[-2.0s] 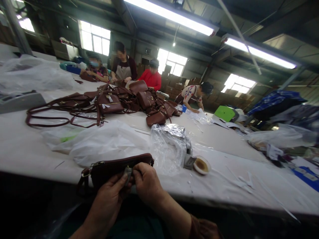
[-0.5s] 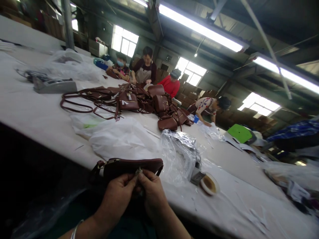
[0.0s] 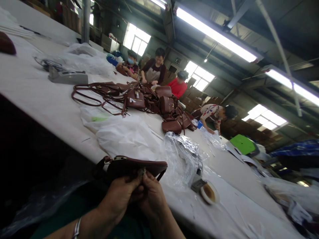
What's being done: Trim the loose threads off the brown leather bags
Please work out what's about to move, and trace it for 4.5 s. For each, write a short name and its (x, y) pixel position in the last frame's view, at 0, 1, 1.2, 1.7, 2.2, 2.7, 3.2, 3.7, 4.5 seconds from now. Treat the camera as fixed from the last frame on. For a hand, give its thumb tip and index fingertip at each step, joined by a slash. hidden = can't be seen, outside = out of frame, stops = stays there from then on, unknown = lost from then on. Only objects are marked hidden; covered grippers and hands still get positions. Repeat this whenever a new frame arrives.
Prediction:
brown leather bag with strap: (137, 171) (143, 164) (144, 164) (145, 164) (145, 164) (139, 167) (140, 167) (139, 159) (131, 163)
left hand: (145, 175)/(144, 177) (147, 175)/(145, 173) (147, 176)/(146, 173) (150, 170)/(147, 166) (150, 167)/(147, 166) (111, 168)/(107, 168) (128, 150)/(129, 147) (137, 150)/(124, 152) (127, 150)/(114, 155)
right hand: (144, 176)/(141, 172) (150, 175)/(147, 169) (150, 171)/(144, 172) (151, 171)/(146, 173) (149, 170)/(143, 172) (156, 182)/(153, 177) (150, 182)/(147, 177) (152, 163)/(151, 154) (137, 152)/(131, 151)

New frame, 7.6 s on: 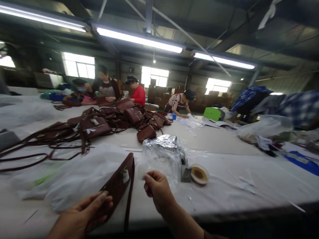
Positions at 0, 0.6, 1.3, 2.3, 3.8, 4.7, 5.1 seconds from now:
small white wrapping sheet: (145, 178) (107, 201) (110, 201) (100, 217) (98, 218) (96, 209) (98, 204)
right hand: (145, 174)/(146, 178) (109, 202)/(112, 208) (113, 200)/(108, 204) (105, 216)/(101, 222) (96, 217)/(102, 221) (98, 201)/(99, 212) (99, 196)/(101, 204)

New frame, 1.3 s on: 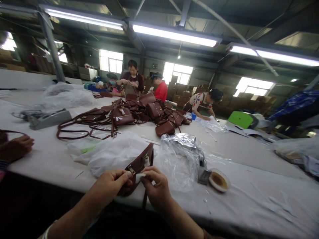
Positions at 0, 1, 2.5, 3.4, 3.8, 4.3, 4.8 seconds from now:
brown leather bag with strap: (138, 169) (137, 168) (142, 168) (143, 168) (142, 165) stops
small white wrapping sheet: (140, 177) (130, 188) (130, 187) (129, 180) (130, 176) (126, 173) (126, 173)
left hand: (134, 173)/(133, 181) (125, 166)/(123, 169) (137, 169)/(133, 170) (136, 166)/(128, 174) (131, 171)/(120, 181) (130, 171)/(122, 176) (133, 166)/(125, 171)
right hand: (142, 177)/(138, 178) (134, 188)/(131, 191) (130, 186)/(132, 190) (132, 174)/(130, 183) (132, 171)/(132, 178) (131, 171)/(128, 176) (132, 174)/(128, 168)

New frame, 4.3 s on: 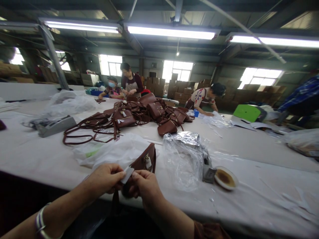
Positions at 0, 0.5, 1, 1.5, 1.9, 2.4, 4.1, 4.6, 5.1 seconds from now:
brown leather bag with strap: (142, 166) (143, 164) (135, 177) (132, 181) (132, 181) (133, 181) hidden hidden (140, 171)
small white wrapping sheet: (127, 175) (127, 175) (125, 175) (120, 173) (120, 173) (122, 172) hidden hidden (129, 168)
right hand: (132, 173)/(130, 178) (133, 176)/(129, 170) (129, 175)/(128, 171) (130, 171)/(126, 171) (130, 171)/(127, 173) (130, 172)/(132, 172) unknown

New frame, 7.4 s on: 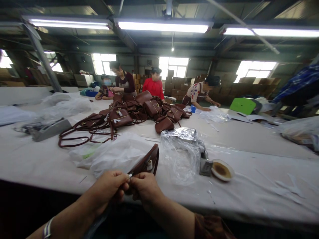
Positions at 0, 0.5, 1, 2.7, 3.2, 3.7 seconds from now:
brown leather bag with strap: (146, 166) (146, 167) (142, 176) (149, 164) (142, 161) (137, 169)
left hand: (131, 175)/(126, 184) (126, 183)/(125, 193) (124, 183)/(124, 192) unknown
right hand: (126, 180)/(131, 186) (135, 179)/(134, 183) (126, 174)/(123, 177) (122, 182)/(128, 179) (137, 176)/(139, 165) (138, 173)/(133, 164)

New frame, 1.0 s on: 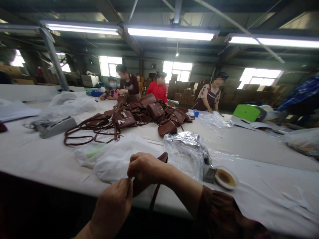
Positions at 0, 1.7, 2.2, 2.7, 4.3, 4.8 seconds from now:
brown leather bag with strap: (147, 178) (154, 167) (147, 163) (143, 171) (145, 162) (142, 166)
right hand: (132, 175)/(129, 178) (127, 183)/(133, 180) (142, 178)/(144, 167) (143, 175)/(139, 166) (151, 173)/(149, 171) unknown

